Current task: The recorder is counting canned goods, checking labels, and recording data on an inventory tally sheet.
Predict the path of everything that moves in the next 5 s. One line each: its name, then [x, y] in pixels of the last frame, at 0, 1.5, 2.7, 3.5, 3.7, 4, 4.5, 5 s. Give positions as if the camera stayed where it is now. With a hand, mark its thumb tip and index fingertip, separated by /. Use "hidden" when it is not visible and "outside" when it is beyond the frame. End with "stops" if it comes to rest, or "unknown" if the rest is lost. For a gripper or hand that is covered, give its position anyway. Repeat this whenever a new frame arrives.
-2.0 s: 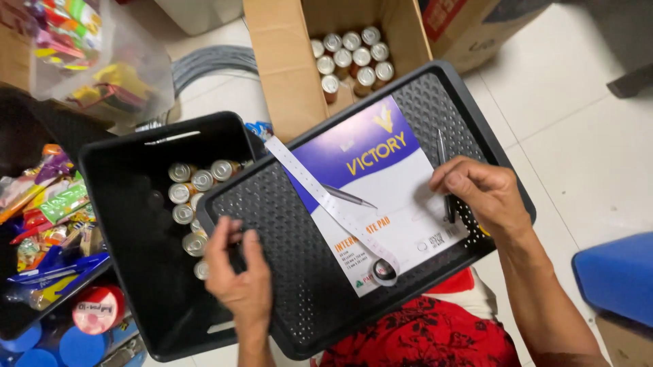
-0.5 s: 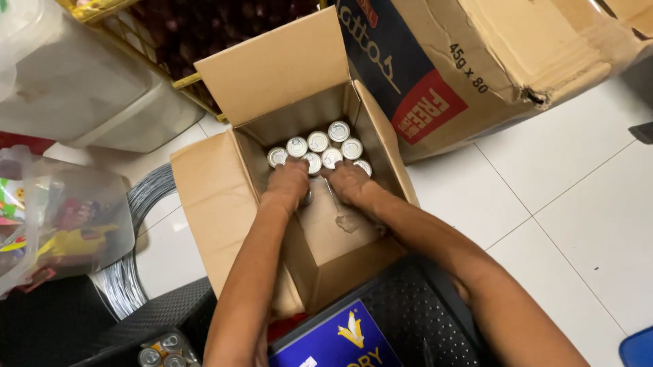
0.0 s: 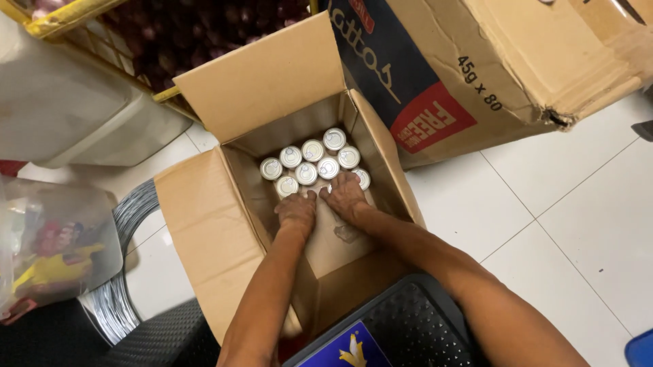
yellow-labelled pull-tab can: hidden [262, 264] outside outside stops
orange-labelled pull-tab can: hidden [360, 211] outside outside stops
left hand: [307, 207]/[308, 194] [265, 270]/[250, 248] outside outside outside outside outside outside
right hand: [337, 201]/[330, 190] [373, 219]/[361, 198] outside outside outside outside outside outside

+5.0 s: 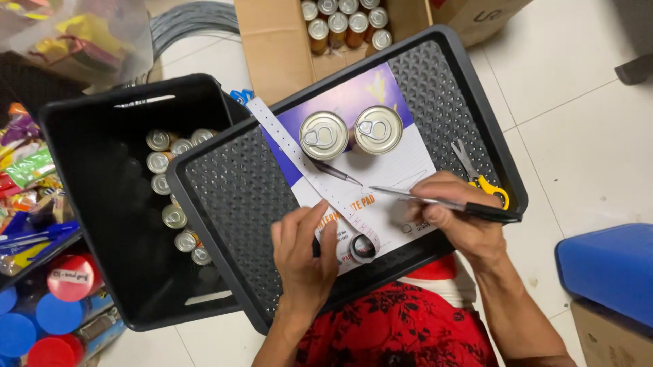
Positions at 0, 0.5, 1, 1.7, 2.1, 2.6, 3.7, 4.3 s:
white price label strip: [316, 181] [317, 183] [318, 185] [306, 193] [305, 188] [307, 185] stops
black-capped ballpoint pen: [447, 203] [424, 235] [435, 252] [408, 253] [403, 261] [408, 249] [386, 247] [388, 247]
left hand: [330, 224]/[323, 204] [360, 235]/[343, 206] [383, 275]/[371, 250] [373, 268]/[371, 255] [368, 267]/[364, 268] [372, 273]/[327, 234] [376, 278]/[351, 233] [377, 280]/[351, 234]
right hand: [429, 214]/[419, 197] [384, 230]/[387, 222] [402, 234]/[398, 225] [375, 250]/[371, 235] [370, 265]/[369, 237] [374, 234]/[366, 220] [343, 233]/[351, 229] [345, 233]/[354, 231]

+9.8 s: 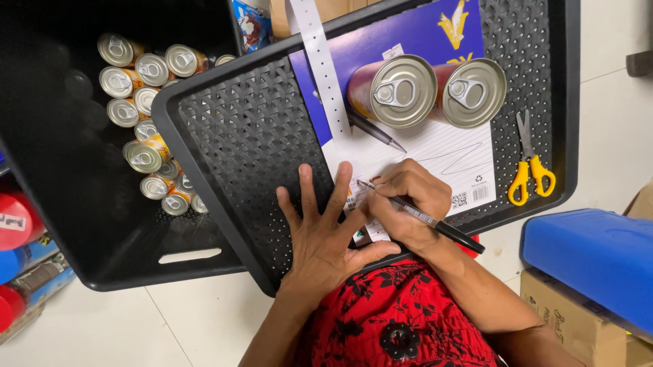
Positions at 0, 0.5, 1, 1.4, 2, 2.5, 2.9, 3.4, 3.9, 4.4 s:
white price label strip: [340, 133] [339, 133] [339, 132] [341, 133] [341, 132] [341, 134] [344, 134] [336, 136] [345, 146] [347, 147]
black-capped ballpoint pen: [420, 215] [417, 217] [418, 217] [420, 219] [525, 155] [515, 124] stops
left hand: [395, 249]/[372, 198] [394, 249]/[370, 197] [394, 249]/[371, 198] [394, 249]/[372, 197] [389, 251]/[373, 198] [375, 209]/[368, 198] [371, 203]/[331, 172] [356, 199]/[321, 161] [347, 209]/[330, 174] [349, 204]/[344, 174]
right hand: [371, 194]/[384, 191] [369, 195]/[381, 192] [371, 194]/[379, 191] [372, 198]/[383, 197] [494, 142]/[507, 108] [526, 130]/[515, 93] [458, 166]/[468, 148] [392, 192]/[393, 174] [380, 194]/[378, 176] [366, 196]/[366, 175]

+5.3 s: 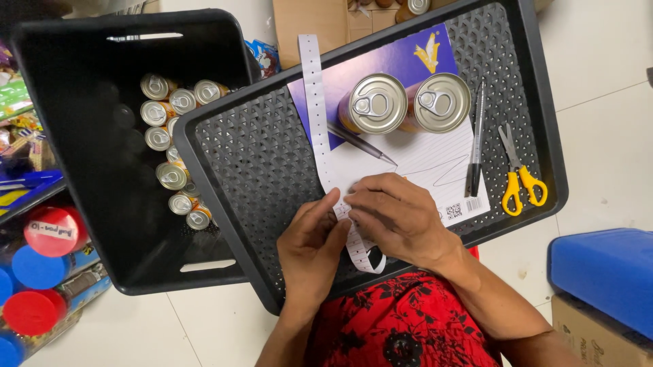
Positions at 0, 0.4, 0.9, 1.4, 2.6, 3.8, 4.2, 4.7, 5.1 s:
yellow-labelled pull-tab can: [374, 104] [374, 104] [374, 104] [374, 104] [374, 104] [374, 104] [374, 104] [377, 100] [358, 125]
white price label strip: [324, 163] [328, 162] [327, 160] [326, 160] [328, 158] [328, 151] [335, 146] [446, 250] [446, 250]
left hand: [346, 225]/[335, 192] [349, 224]/[340, 191] [350, 224]/[341, 192] [352, 222]/[339, 189] [355, 219]/[341, 187] [354, 212]/[344, 185] [355, 211]/[345, 183] [391, 128]/[334, 68] [381, 156]/[337, 100]
right hand: [355, 214]/[351, 197] [355, 214]/[352, 195] [358, 214]/[355, 199] [357, 214]/[355, 199] [358, 206]/[359, 191] [363, 198]/[363, 195] [370, 202]/[371, 197] [420, 188]/[428, 185] [446, 184]/[450, 180]

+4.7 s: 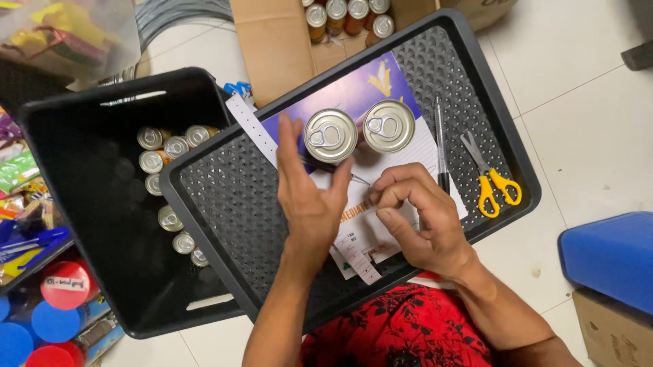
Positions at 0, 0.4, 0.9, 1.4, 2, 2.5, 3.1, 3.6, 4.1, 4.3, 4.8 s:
yellow-labelled pull-tab can: [330, 138] [312, 162] [313, 184] [310, 188] [309, 189] [308, 190] [309, 192] [316, 199] [325, 206] [325, 209] [329, 209]
left hand: [348, 159]/[284, 118] [335, 187]/[292, 144] [324, 222]/[267, 143] [327, 221]/[270, 146] [321, 212]/[269, 150] [323, 210]/[270, 150] [319, 201]/[272, 149] [321, 203]/[280, 152] [318, 204]/[295, 154] [317, 203]/[298, 153] [308, 205]/[300, 156]
right hand: [378, 210]/[384, 207] [392, 206]/[394, 202] [351, 199]/[353, 197] [339, 196]/[343, 190] [336, 195]/[343, 188] [333, 196]/[341, 187] [333, 195]/[341, 186] [334, 198]/[347, 187] [333, 205]/[328, 177] [339, 203]/[331, 179] [338, 209]/[336, 181]

